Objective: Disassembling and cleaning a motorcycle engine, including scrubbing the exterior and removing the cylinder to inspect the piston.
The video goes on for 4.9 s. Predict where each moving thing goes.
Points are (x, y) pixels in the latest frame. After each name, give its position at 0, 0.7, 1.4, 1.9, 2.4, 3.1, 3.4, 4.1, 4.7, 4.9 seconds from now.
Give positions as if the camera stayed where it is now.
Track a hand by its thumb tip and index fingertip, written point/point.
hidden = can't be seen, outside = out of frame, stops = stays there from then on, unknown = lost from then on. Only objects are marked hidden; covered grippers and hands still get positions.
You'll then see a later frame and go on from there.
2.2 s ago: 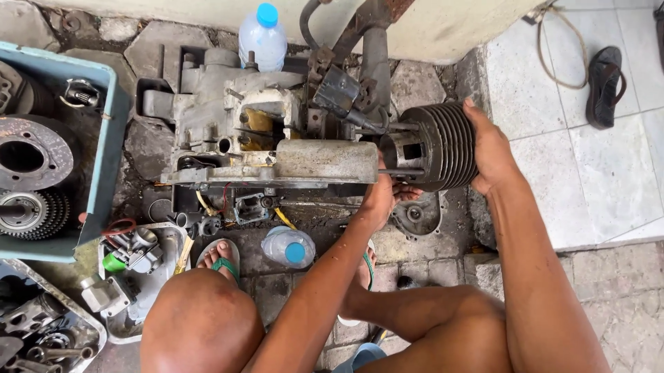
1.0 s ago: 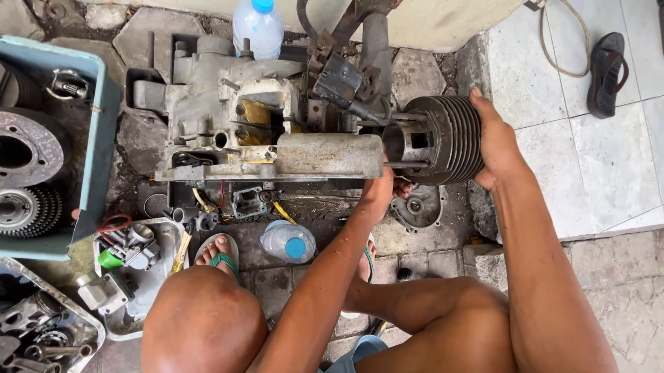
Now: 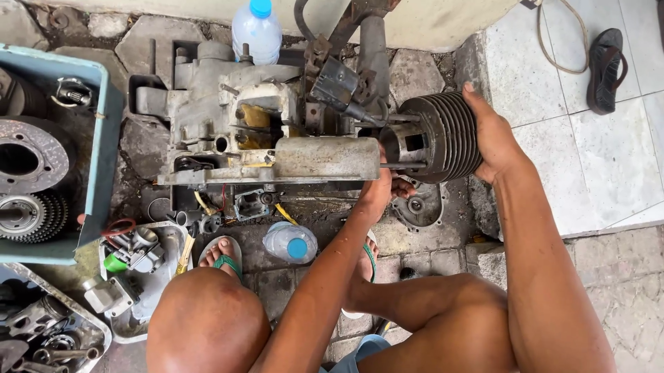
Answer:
dark finned cylinder barrel: (440, 138) (453, 142) (447, 143) (442, 143) (447, 143) (440, 143) (444, 142) (443, 142) (441, 148) (440, 147)
left hand: (386, 154)/(412, 168) (431, 171)/(442, 146) (376, 146)/(382, 144) (382, 131)/(388, 135) (402, 147)/(399, 122) (360, 172)/(408, 173) (369, 180)/(404, 158) (391, 159)/(404, 174) (373, 164)/(400, 164) (364, 169)/(401, 172)
right hand: (464, 86)/(439, 116) (473, 87)/(456, 110) (485, 86)/(463, 107) (488, 88)/(474, 115) (480, 88)/(462, 110) (467, 87)/(448, 116) (468, 87)/(447, 115) (461, 89)/(442, 120) (463, 96)/(441, 128) (467, 95)/(444, 120)

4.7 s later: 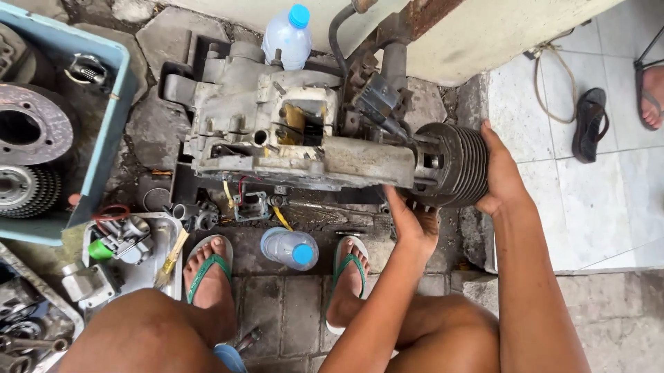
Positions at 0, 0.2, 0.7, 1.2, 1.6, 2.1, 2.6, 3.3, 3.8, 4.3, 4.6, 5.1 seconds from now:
dark finned cylinder barrel: (451, 166) (447, 164) (434, 166) (427, 167) (425, 164) (447, 173) (443, 172) (446, 173) hidden hidden hidden hidden
left hand: (386, 173)/(406, 179) (377, 177)/(408, 186) (375, 178)/(404, 190) (374, 181)/(398, 196) (421, 205)/(405, 220) (456, 189)/(419, 114) (434, 178)/(395, 116) (420, 159)/(396, 109) outside outside outside outside
right hand: (479, 120)/(455, 147) (483, 119)/(457, 141) (490, 118)/(456, 146) (482, 123)/(454, 149) (477, 125)/(459, 146) (478, 123)/(483, 118) (473, 130)/(465, 129) (448, 123)/(454, 113) (108, 144)/(104, 82) outside outside outside/(34, 207)

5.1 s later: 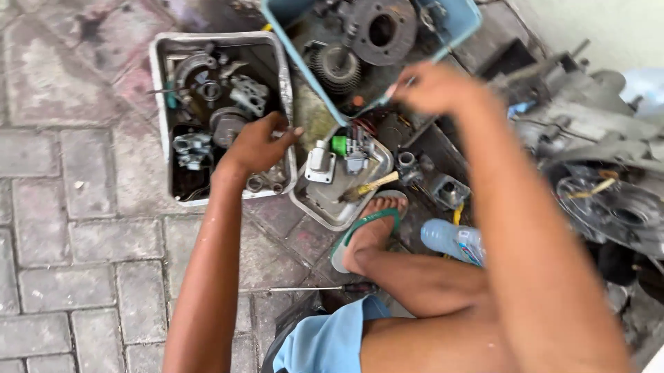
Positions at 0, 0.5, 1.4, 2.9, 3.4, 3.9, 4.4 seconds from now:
piston with connecting rod: hidden hidden hidden hidden (551, 367) outside outside
gray crankcase cover: hidden hidden hidden (560, 280) (561, 274) (548, 272) (548, 272)
left hand: (301, 132)/(290, 126) (393, 136)/(379, 132) (584, 217)/(567, 198) (530, 330)/(552, 324) (527, 319)/(547, 320) outside outside
right hand: (392, 95)/(398, 94) (452, 120)/(453, 112) (607, 253)/(595, 244) (523, 322)/(539, 324) (548, 359)/(549, 362) outside outside

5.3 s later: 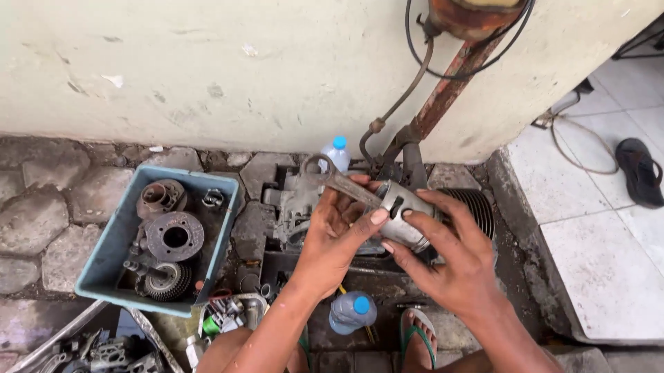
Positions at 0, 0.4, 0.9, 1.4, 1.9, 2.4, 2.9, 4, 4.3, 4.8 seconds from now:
piston with connecting rod: (403, 214) (411, 214) (422, 222) (422, 222) (410, 231) (411, 232) (410, 233) (442, 218) (439, 216) (443, 232)
left hand: (379, 214)/(371, 178) (390, 213)/(374, 177) (395, 220)/(387, 197) (413, 234)/(398, 202) (393, 234)/(368, 223) (398, 235)/(399, 233) (398, 231)/(395, 224) (417, 221)/(418, 191) (425, 219)/(423, 183) (428, 227)/(432, 181)
right hand: (393, 242)/(407, 214) (402, 239)/(417, 210) (409, 249)/(441, 237) (411, 251)/(460, 224) (398, 258)/(447, 242) (395, 259)/(441, 249) (391, 255)/(443, 246) (450, 236)/(462, 202) (443, 239)/(447, 191) (437, 259)/(449, 214)

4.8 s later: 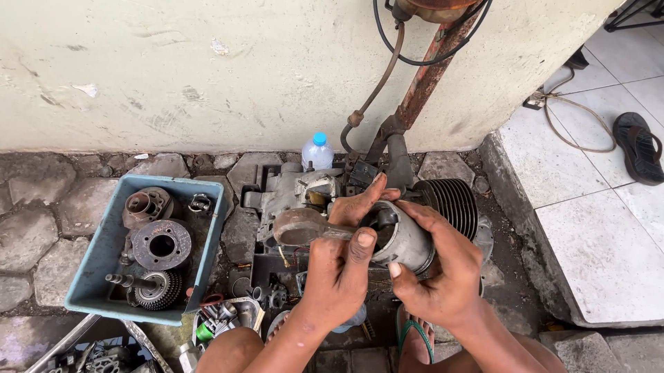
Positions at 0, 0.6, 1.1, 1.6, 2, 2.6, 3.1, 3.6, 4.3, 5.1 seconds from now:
piston with connecting rod: (395, 237) (391, 238) (350, 257) (354, 275) (359, 272) (367, 257) (375, 232) (358, 241) (357, 234) (341, 251)
left hand: (369, 236)/(381, 183) (364, 239)/(376, 195) (365, 277)/(345, 227) (367, 310)/(349, 244) (373, 310)/(348, 242) (365, 298)/(357, 225) (330, 225)/(363, 240) (307, 211)/(354, 237) (318, 238)/(365, 217) (342, 270)/(347, 200)
right hand: (392, 266)/(407, 215) (388, 260)/(398, 210) (345, 281)/(373, 237) (358, 305)/(375, 266) (365, 307)/(382, 261) (366, 294)/(388, 231) (384, 226)/(367, 216) (387, 240)/(357, 224) (338, 264)/(383, 228) (359, 277)/(372, 235)

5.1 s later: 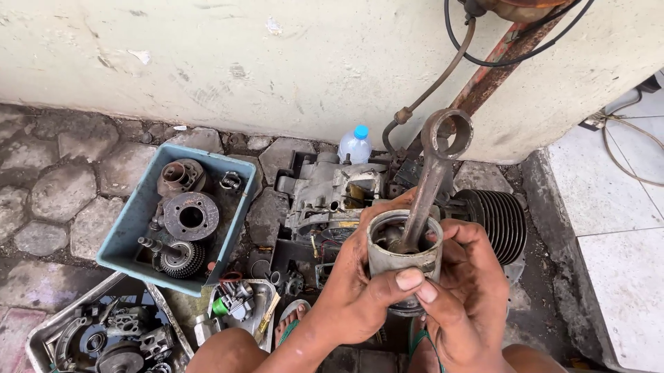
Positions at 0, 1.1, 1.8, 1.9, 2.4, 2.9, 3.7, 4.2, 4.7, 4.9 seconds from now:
piston with connecting rod: (405, 252) (401, 241) (413, 237) (414, 236) (405, 243) (404, 235) (412, 232) (434, 207) (429, 211) (428, 207)
left hand: (416, 274)/(416, 198) (410, 251)/(420, 199) (422, 247)/(427, 203) (415, 244)/(429, 205) (405, 258)/(418, 215) (397, 251)/(411, 210) (409, 251)/(427, 203) (417, 233)/(429, 173) (423, 221)/(412, 170) (418, 220)/(406, 168)
right hand: (422, 283)/(436, 239) (427, 269)/(437, 218) (425, 258)/(441, 216) (430, 260)/(444, 210) (419, 269)/(434, 216) (425, 268)/(433, 206) (429, 251)/(429, 214) (438, 241)/(462, 183) (426, 242)/(443, 172) (426, 237)/(434, 173)

